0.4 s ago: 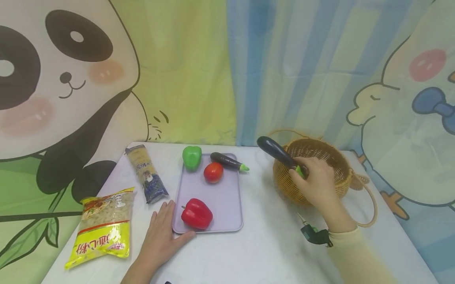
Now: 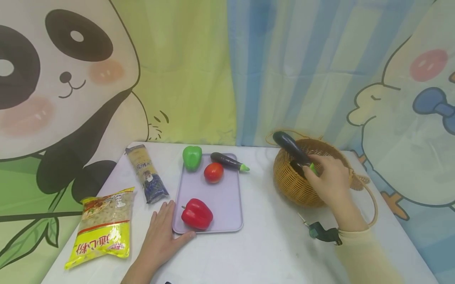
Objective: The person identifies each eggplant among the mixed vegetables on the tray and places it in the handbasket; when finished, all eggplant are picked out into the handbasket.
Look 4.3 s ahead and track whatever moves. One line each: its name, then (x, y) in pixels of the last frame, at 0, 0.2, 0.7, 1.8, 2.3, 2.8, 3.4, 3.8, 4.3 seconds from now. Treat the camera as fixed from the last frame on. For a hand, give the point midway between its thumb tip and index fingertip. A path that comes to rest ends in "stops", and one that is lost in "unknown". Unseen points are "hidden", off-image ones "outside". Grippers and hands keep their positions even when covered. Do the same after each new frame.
dark purple eggplant: (294, 150) (303, 150) (313, 153) (314, 163) (319, 169) stops
right hand: (307, 162) (315, 161) (324, 164) (327, 169) (328, 155) (315, 147) (277, 148) (259, 152) (245, 160)

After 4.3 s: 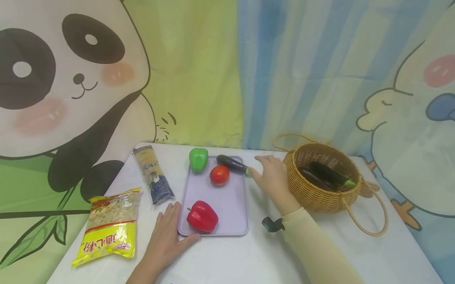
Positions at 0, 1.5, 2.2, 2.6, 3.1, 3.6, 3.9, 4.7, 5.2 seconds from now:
dark purple eggplant: (234, 165) (235, 165) (235, 165) (236, 163) (241, 157) (254, 152) (266, 150) (305, 146) (323, 156)
right hand: (251, 163) (243, 172) (243, 174) (244, 172) (251, 166) (264, 163) (277, 160) (319, 158) (335, 166)

